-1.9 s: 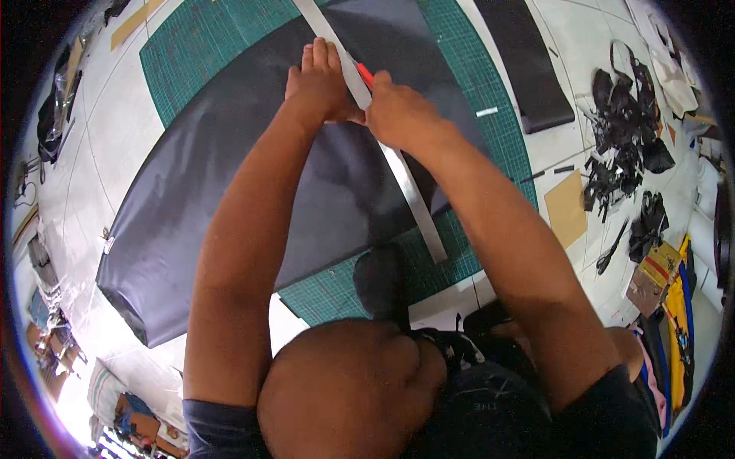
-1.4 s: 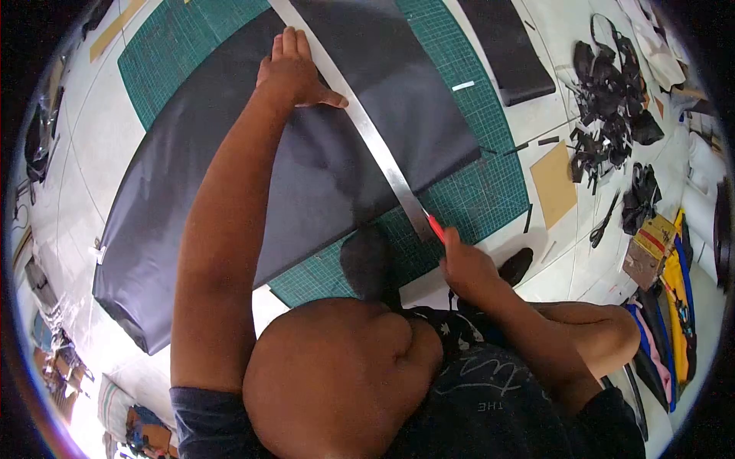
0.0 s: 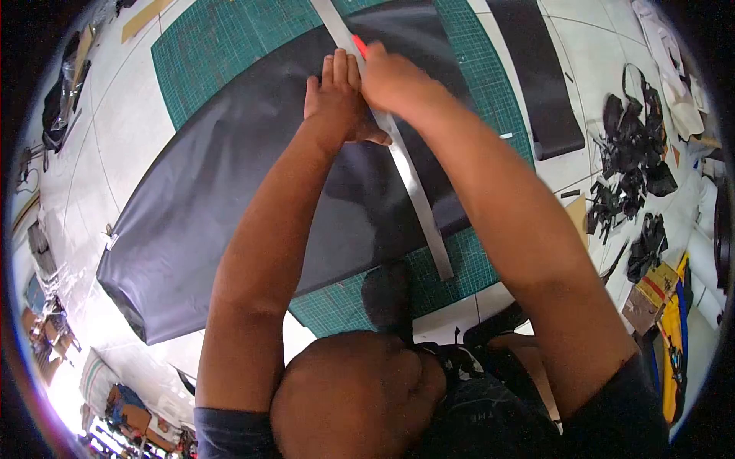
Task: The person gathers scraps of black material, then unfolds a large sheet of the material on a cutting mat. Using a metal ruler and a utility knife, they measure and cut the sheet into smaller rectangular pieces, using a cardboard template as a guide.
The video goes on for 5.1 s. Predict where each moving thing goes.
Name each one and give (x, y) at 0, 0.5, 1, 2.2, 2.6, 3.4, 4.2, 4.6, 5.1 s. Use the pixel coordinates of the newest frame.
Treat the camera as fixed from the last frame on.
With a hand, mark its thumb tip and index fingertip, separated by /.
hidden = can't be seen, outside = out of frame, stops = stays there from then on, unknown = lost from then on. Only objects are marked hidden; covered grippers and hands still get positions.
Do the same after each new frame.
red utility knife: (359, 46) (420, 128) (352, 31) (391, 104) (446, 235) (524, 183) (591, 157) (583, 87) (464, 209)
rectangular black material piece: (427, 63) (427, 63) (427, 63) (427, 63) (427, 63) (453, 122) (549, 87) (540, 73) (562, 99)
left hand: (383, 141)/(352, 53) (383, 144)/(349, 54) (381, 142)/(354, 54) (382, 142)/(350, 54) (382, 143)/(350, 54) (386, 17)/(373, 2) outside outside (350, 61)/(328, 34)
right hand: (366, 75)/(378, 60) (431, 168)/(443, 147) (351, 59)/(370, 50) (402, 140)/(411, 122) (451, 271)/(462, 254) (506, 203)/(519, 205) (565, 169)/(576, 157) (568, 106)/(579, 103) (449, 242)/(473, 225)

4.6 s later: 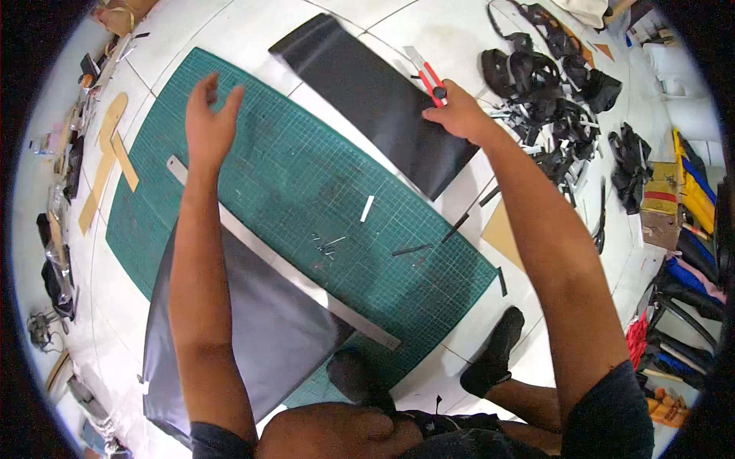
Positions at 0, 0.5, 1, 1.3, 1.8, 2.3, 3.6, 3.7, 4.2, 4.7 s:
red utility knife: (428, 78) (363, 288) (341, 337) (381, 320) (370, 312) (376, 308) (461, 245) (475, 240) (637, 162) (669, 259)
long metal ruler: (276, 263) (276, 263) (250, 279) (257, 296) (259, 295) (259, 295) (303, 245) stops
large black material sheet: (243, 327) (243, 327) (241, 321) (248, 327) (240, 321) (242, 324) (266, 282) stops
rectangular black material piece: (377, 103) (389, 124) stops
left hand: (240, 89)/(215, 75) (216, 216)/(193, 202) (198, 217)/(175, 204) (207, 222)/(187, 206) (209, 220)/(189, 205) (200, 213)/(182, 201) (259, 183)/(249, 169) (317, 216)/(315, 201) (596, 280)/(587, 214) (663, 333)/(641, 187)
right hand: (424, 112)/(439, 97) (361, 324)/(381, 297) (349, 355)/(354, 339) (352, 341)/(365, 329) (338, 326)/(356, 319) (342, 329)/(363, 319) (454, 266)/(468, 252) (478, 265)/(499, 248) (649, 211)/(629, 135) (614, 363)/(632, 317)

